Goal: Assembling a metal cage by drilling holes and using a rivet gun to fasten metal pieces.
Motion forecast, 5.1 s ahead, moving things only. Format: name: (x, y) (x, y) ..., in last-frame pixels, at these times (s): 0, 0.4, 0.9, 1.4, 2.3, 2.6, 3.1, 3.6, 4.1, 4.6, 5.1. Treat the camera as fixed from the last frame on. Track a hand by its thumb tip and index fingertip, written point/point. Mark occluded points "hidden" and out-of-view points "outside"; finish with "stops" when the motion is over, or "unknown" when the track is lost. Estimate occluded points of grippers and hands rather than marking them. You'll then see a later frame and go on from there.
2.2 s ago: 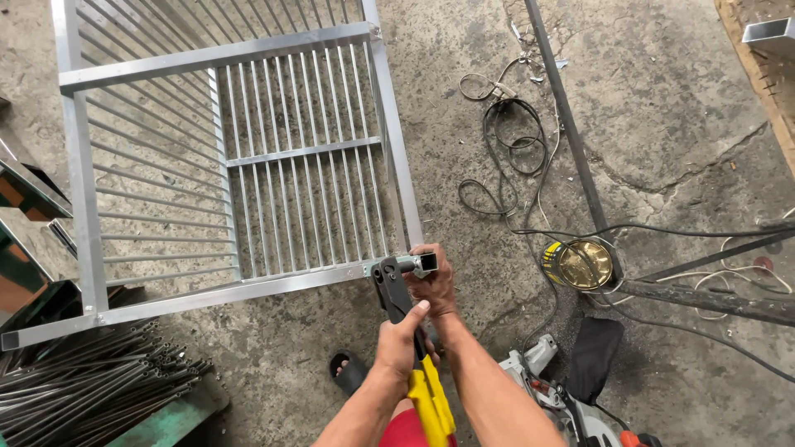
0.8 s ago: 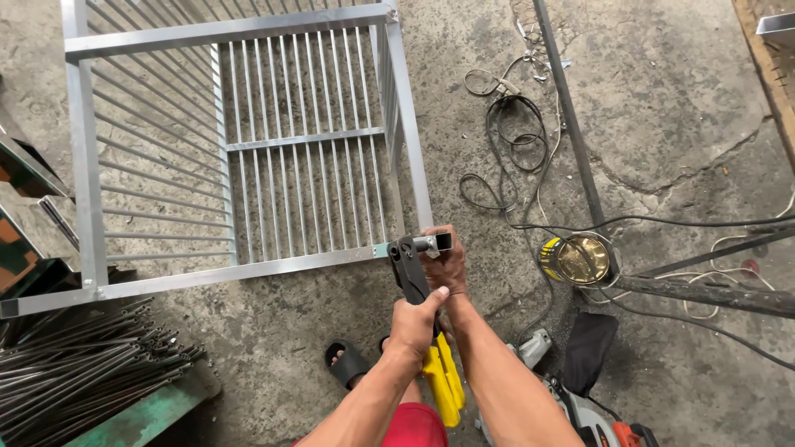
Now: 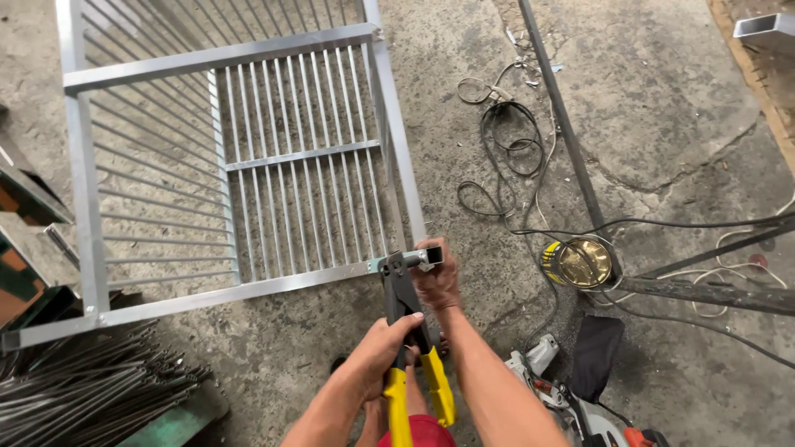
yellow-handled rivet gun: (410, 341) (410, 343) (403, 349) (401, 351) (424, 341) (416, 335) (424, 340) (430, 343) (418, 339) (423, 341) (425, 344)
left hand: (417, 319)/(422, 336) (426, 318)/(424, 336) (408, 318)/(409, 344) (409, 329)/(416, 349) (431, 302)/(436, 325) (420, 309)/(427, 323) (429, 300)/(445, 328) (435, 309)/(439, 327) (424, 327)/(439, 339) (442, 312)/(440, 331) (433, 307)/(438, 329)
right hand: (403, 263)/(419, 250) (397, 266)/(415, 254) (392, 274)/(413, 256) (393, 275)/(415, 258) (410, 263)/(425, 251) stops

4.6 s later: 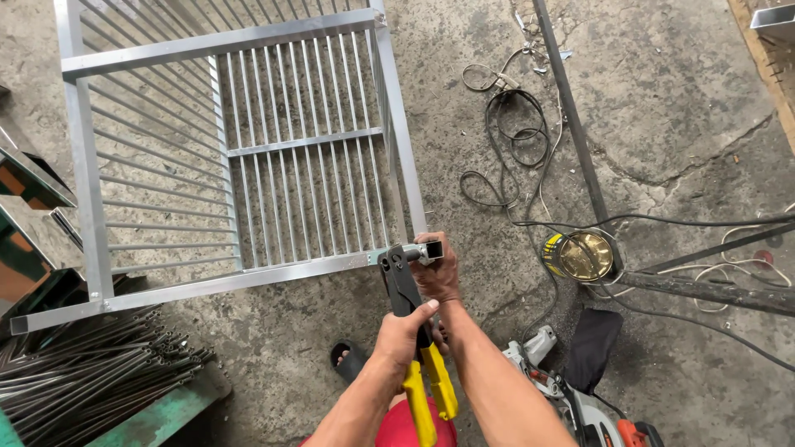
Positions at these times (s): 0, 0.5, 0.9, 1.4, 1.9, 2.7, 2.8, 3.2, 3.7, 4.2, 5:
yellow-handled rivet gun: (415, 333) (415, 336) (405, 333) (412, 336) (410, 335) (410, 332) (413, 329) (420, 326) (414, 319) (421, 317) (420, 310)
left hand: (434, 304)/(433, 324) (426, 298)/(431, 321) (416, 310)/(425, 332) (423, 309)/(430, 329) (424, 312)/(433, 329) (421, 315)/(426, 327) (426, 312)/(430, 326) (427, 289)/(435, 313) (423, 286)/(422, 302) (424, 273)/(431, 294) (423, 301)/(422, 302)
right hand: (401, 259)/(419, 242) (407, 255)/(422, 243) (406, 254)/(421, 241) (406, 254)/(422, 242) (405, 261)/(420, 242) (411, 249)/(425, 239) (412, 246)/(425, 237) (410, 245)/(423, 233) (436, 330)/(421, 340) (441, 326)/(414, 330) (444, 324)/(428, 343)

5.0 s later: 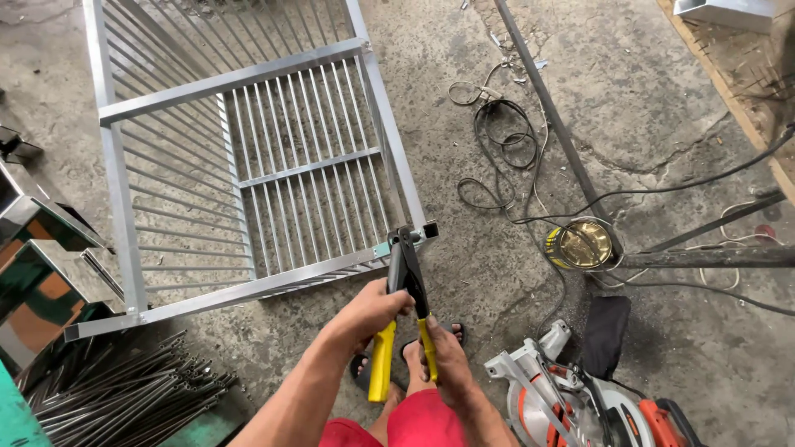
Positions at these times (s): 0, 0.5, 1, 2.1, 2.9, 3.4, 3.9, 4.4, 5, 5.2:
yellow-handled rivet gun: (405, 305) (410, 304) (419, 295) (484, 287) (754, 163) (764, 153) (756, 142) stops
teal electric drill: hidden hidden outside outside outside outside outside (680, 64) outside outside
left hand: (409, 298)/(409, 301) (416, 291)/(417, 298) (430, 265)/(429, 290) (537, 297)/(500, 263) outside outside/(782, 71) (768, 89)/(745, 93) (656, 132)/(647, 126) (716, 48)/(718, 28) outside
right hand: (433, 319)/(421, 341) (435, 313)/(421, 333) (454, 299)/(413, 301) (516, 307)/(479, 305) outside outside/(775, 140) outside outside/(793, 24) outside outside

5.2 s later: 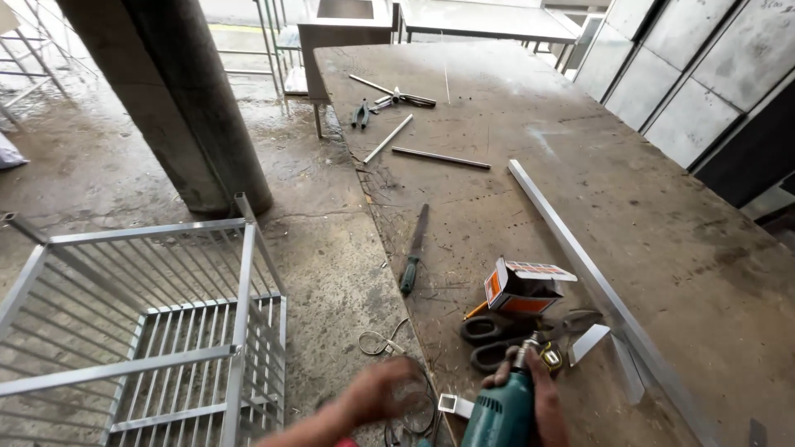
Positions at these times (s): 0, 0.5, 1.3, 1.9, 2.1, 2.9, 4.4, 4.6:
teal electric drill: (499, 412) (384, 218) (377, 177) (442, 262) (463, 312) (485, 374) outside outside
green-handled pliers: (360, 114) (360, 114) (347, 122) (452, 212) (486, 251) (529, 327) (492, 340) (492, 340)
left hand: (424, 401)/(423, 386) (359, 145)/(349, 145) (353, 136)/(352, 141) (430, 222)/(450, 220) (459, 241)/(484, 246) (501, 308)/(508, 309) unknown
right hand: (536, 349)/(513, 352) (401, 200)/(391, 211) (395, 170)/(390, 181) (472, 257)/(462, 266) (491, 307)/(481, 313) (524, 373)/(515, 376) outside outside

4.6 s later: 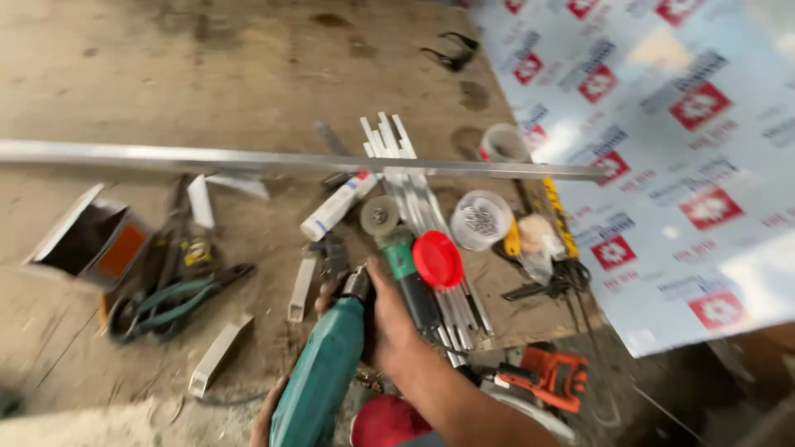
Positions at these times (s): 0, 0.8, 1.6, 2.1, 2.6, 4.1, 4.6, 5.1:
teal electric drill: (318, 372) outside outside outside outside outside outside outside
left hand: outside/(275, 408) outside outside outside outside outside outside outside
right hand: (373, 256)/(336, 283) outside outside outside outside outside outside outside

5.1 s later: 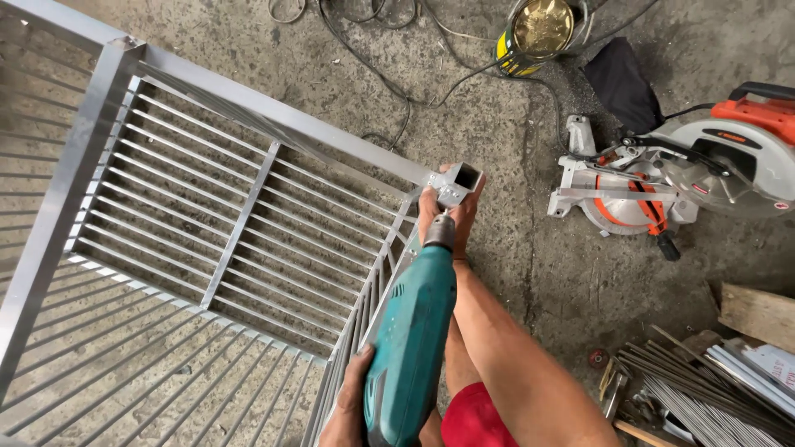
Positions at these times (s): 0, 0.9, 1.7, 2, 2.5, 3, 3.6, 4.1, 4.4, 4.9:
teal electric drill: (411, 340) (395, 322) (383, 306) (378, 301) (371, 305) (375, 301) (367, 291) (370, 288) (366, 290) (371, 298)
left hand: (365, 359)/(391, 360) (390, 386)/(345, 328) (370, 367)/(341, 290) (365, 355)/(329, 293) (372, 367)/(328, 296) (372, 357)/(331, 284) (358, 370)/(324, 272) (366, 365)/(328, 269) (371, 361)/(329, 272) (366, 368)/(329, 290)
right hand: (431, 189)/(441, 177) (417, 192)/(433, 173) (409, 189)/(426, 170) (408, 186)/(425, 169) (409, 183)/(422, 169) (408, 181)/(420, 169) (430, 178)/(422, 167) (408, 177)/(418, 165) (402, 178)/(417, 166) (408, 175)/(422, 162)

